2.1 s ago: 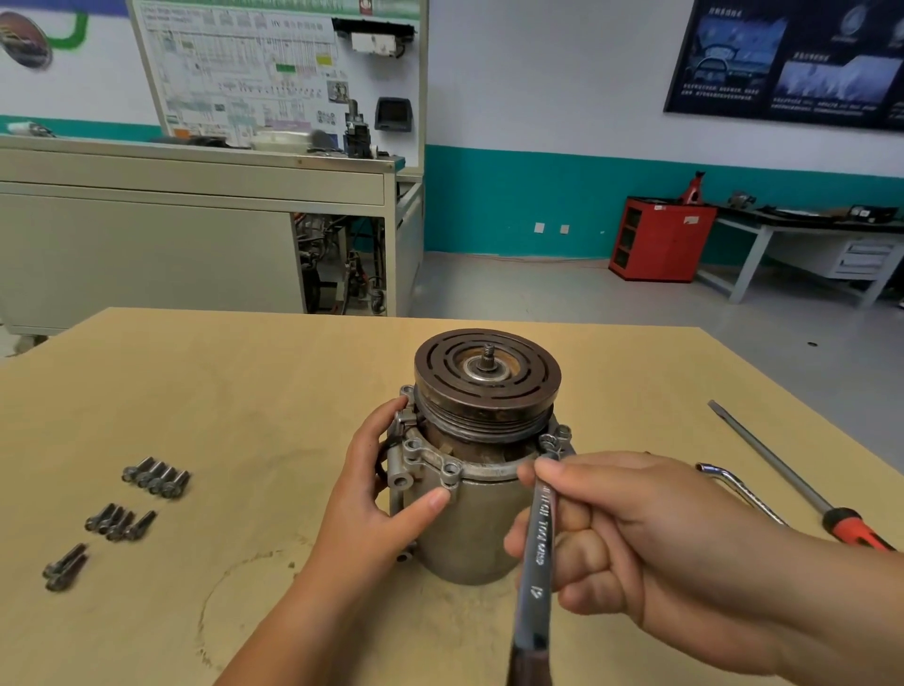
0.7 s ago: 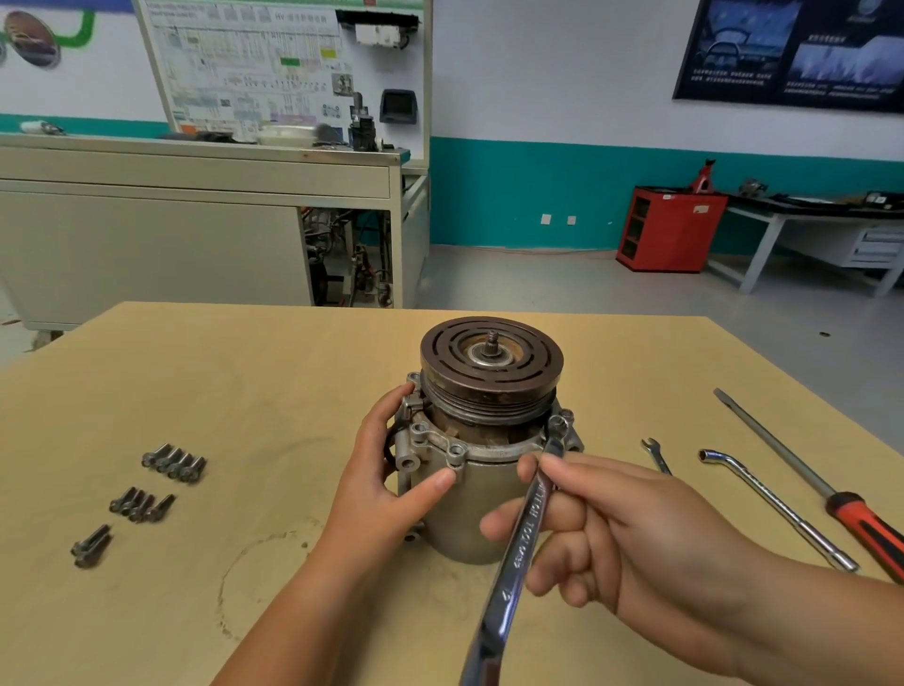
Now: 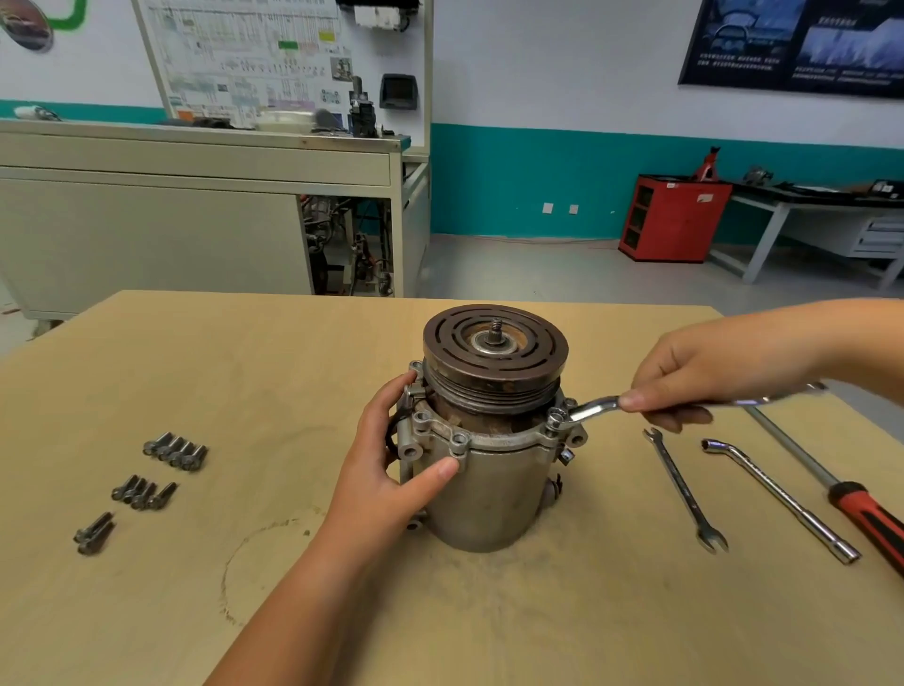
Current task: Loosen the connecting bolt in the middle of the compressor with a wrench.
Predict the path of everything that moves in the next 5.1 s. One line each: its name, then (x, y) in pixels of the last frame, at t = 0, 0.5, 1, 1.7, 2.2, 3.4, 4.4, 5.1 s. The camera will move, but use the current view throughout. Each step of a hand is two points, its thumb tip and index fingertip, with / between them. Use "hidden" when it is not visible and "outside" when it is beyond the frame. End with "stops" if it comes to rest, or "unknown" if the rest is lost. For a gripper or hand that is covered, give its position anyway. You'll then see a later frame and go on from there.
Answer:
long offset ring wrench: (699, 403) (637, 532) (574, 545) (715, 425) (581, 535) (733, 474) (711, 405) (551, 542)
right hand: (610, 403)/(670, 441) (601, 486)/(604, 523) (531, 429)/(546, 482) (665, 410)/(677, 432) (568, 437)/(535, 458) (673, 437)/(684, 456) (619, 408)/(654, 439) (567, 447)/(535, 479)

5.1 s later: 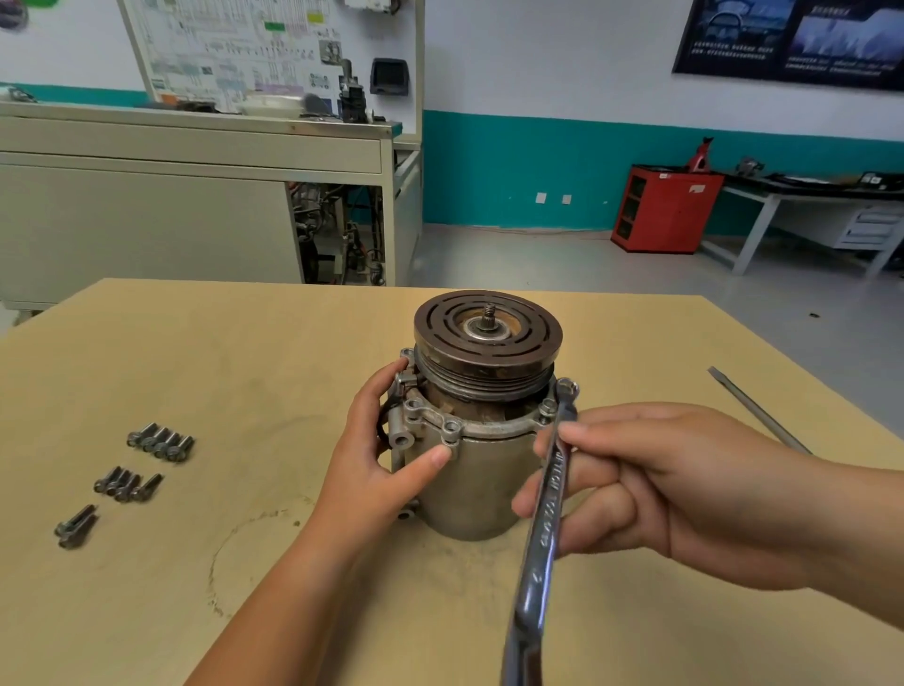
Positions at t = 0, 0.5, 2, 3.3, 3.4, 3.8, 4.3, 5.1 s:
long offset ring wrench: (545, 530) (609, 518) (551, 518) (570, 522) (584, 514) (721, 400) (793, 465) hidden
left hand: (447, 447)/(410, 358) (446, 447)/(408, 358) (446, 448)/(408, 358) (449, 447)/(408, 358) (447, 448)/(408, 357) (443, 449)/(408, 359) (441, 430)/(411, 348) (664, 553)/(654, 478)
right hand: (562, 433)/(529, 466) (548, 419)/(539, 458) (528, 410)/(511, 440) (566, 419)/(528, 440) (559, 418)/(529, 447) (608, 406)/(652, 430) (722, 410)/(717, 432) (559, 421)/(560, 399)

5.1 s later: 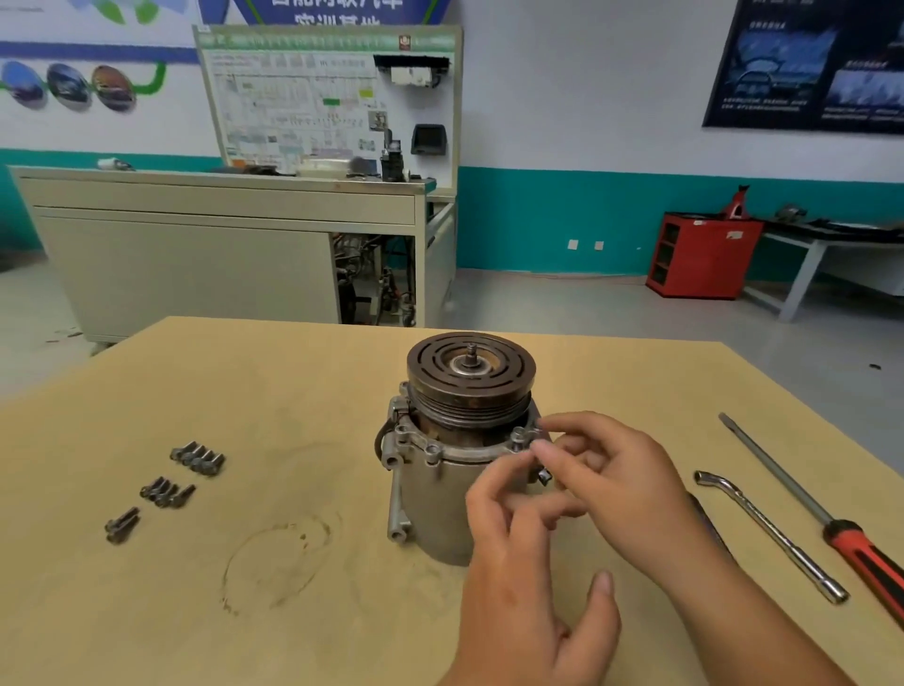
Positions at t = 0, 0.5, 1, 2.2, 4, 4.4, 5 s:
long offset ring wrench: hidden hidden hidden (733, 566) (357, 525) (380, 504) (500, 595)
short hex bolt: (520, 437) (522, 398) (135, 537) (121, 516) stops
left hand: (608, 571)/(598, 500) (603, 555)/(597, 457) (152, 605)/(149, 503) (450, 432)/(411, 382) unknown
right hand: (527, 449)/(528, 428) (502, 404)/(503, 403) (125, 545)/(123, 539) (529, 397)/(502, 387) (449, 464)/(392, 486) (466, 448)/(417, 470) (492, 485)/(492, 544)

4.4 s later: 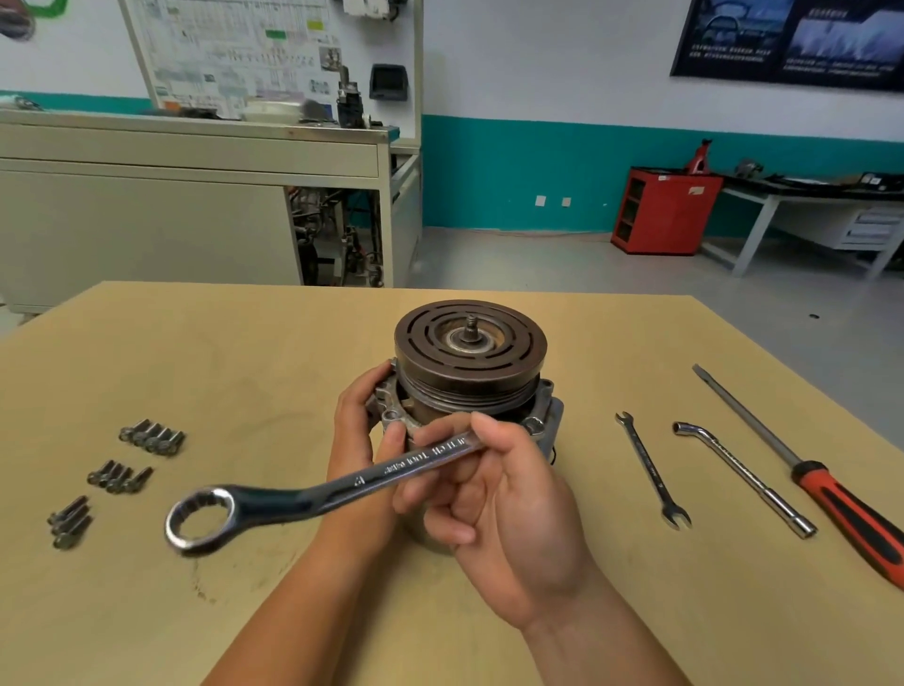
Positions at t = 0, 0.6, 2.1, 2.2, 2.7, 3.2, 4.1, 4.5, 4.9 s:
long offset ring wrench: (370, 481) (508, 566) (566, 552) (579, 542) (574, 362) (547, 483) (625, 434) (638, 383) (481, 458)
metal compressor with pulley: hidden (465, 425) (469, 425) (471, 423) (462, 399) stops
right hand: (465, 416)/(414, 445) (495, 454)/(503, 520) (542, 465)/(508, 497) (530, 452)/(514, 481) (551, 373)/(575, 398) (548, 447)/(543, 470) (542, 405)/(568, 450) (603, 388)/(607, 413) (512, 415)/(494, 450)

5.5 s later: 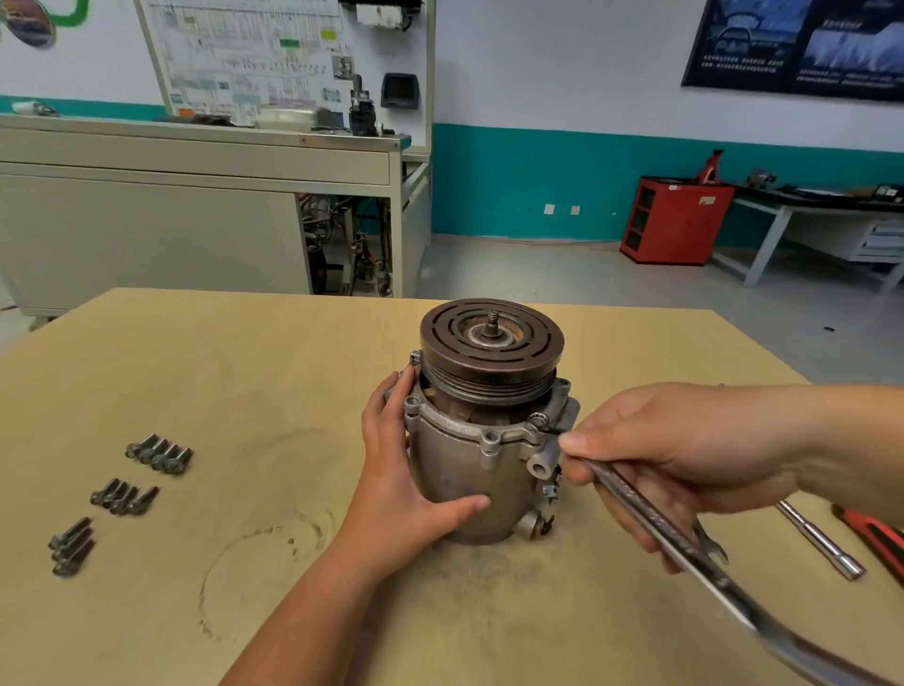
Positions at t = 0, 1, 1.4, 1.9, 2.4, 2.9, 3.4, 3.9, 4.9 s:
long offset ring wrench: (675, 545) (610, 545) (816, 566) (779, 539) (779, 539) hidden hidden hidden hidden
L-shaped socket wrench: (805, 528) (805, 528) (805, 528) (885, 514) (849, 341) (595, 323) (589, 327) (613, 322) (602, 324)
left hand: (496, 505)/(419, 363) outside/(528, 586) (742, 647)/(768, 593) (831, 660)/(778, 572) (649, 398)/(723, 392) (540, 240)/(537, 185) (554, 231)/(556, 202) (580, 281)/(613, 265) (578, 287)/(603, 286)
right hand: (563, 443)/(584, 484) (557, 475)/(524, 490) (720, 469)/(715, 497) (758, 485)/(767, 472) (646, 269)/(674, 312) (508, 277)/(561, 294) (500, 306)/(548, 310) (550, 301)/(524, 289) (543, 326)/(538, 320)

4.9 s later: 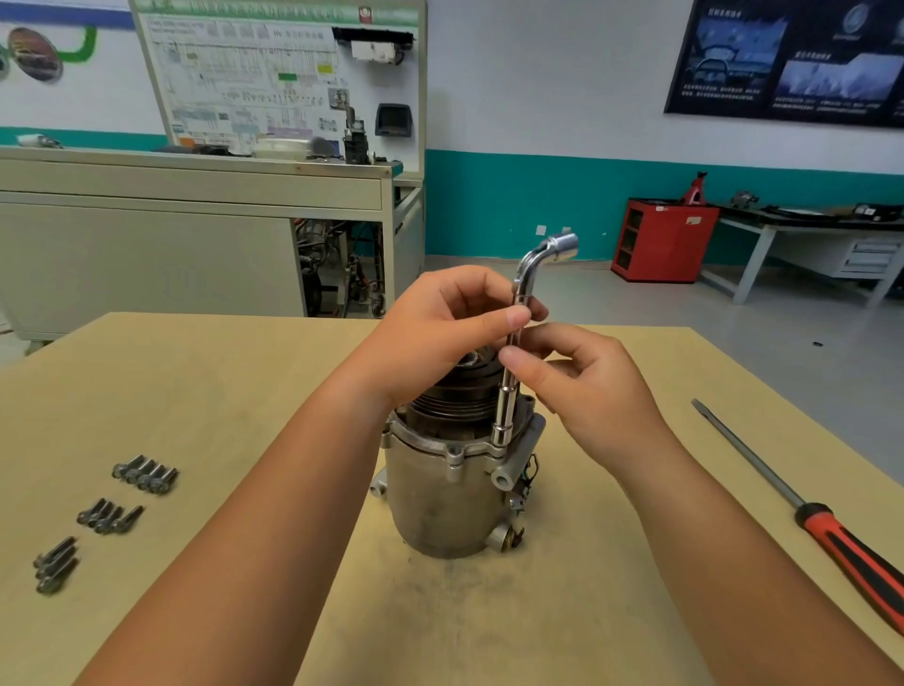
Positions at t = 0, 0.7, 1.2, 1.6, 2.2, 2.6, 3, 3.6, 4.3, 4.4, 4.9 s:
left hand: (526, 311)/(544, 311) (518, 296)/(543, 294) (515, 306)/(538, 291) (533, 309)/(539, 315) (514, 302)/(543, 299) (528, 307)/(551, 294) (547, 322)/(520, 315) (533, 316)/(510, 305) (554, 317)/(519, 297) (534, 305)/(547, 284) (533, 310)/(551, 285)
right hand: (495, 347)/(492, 342) (491, 341)/(490, 335) (493, 353)/(490, 364) (494, 351)/(503, 352) (505, 353)/(485, 351) (502, 342)/(477, 349) (476, 360)/(488, 349) (483, 369)/(508, 370) (481, 371)/(497, 383) (495, 361)/(484, 372) (507, 352)/(496, 358)

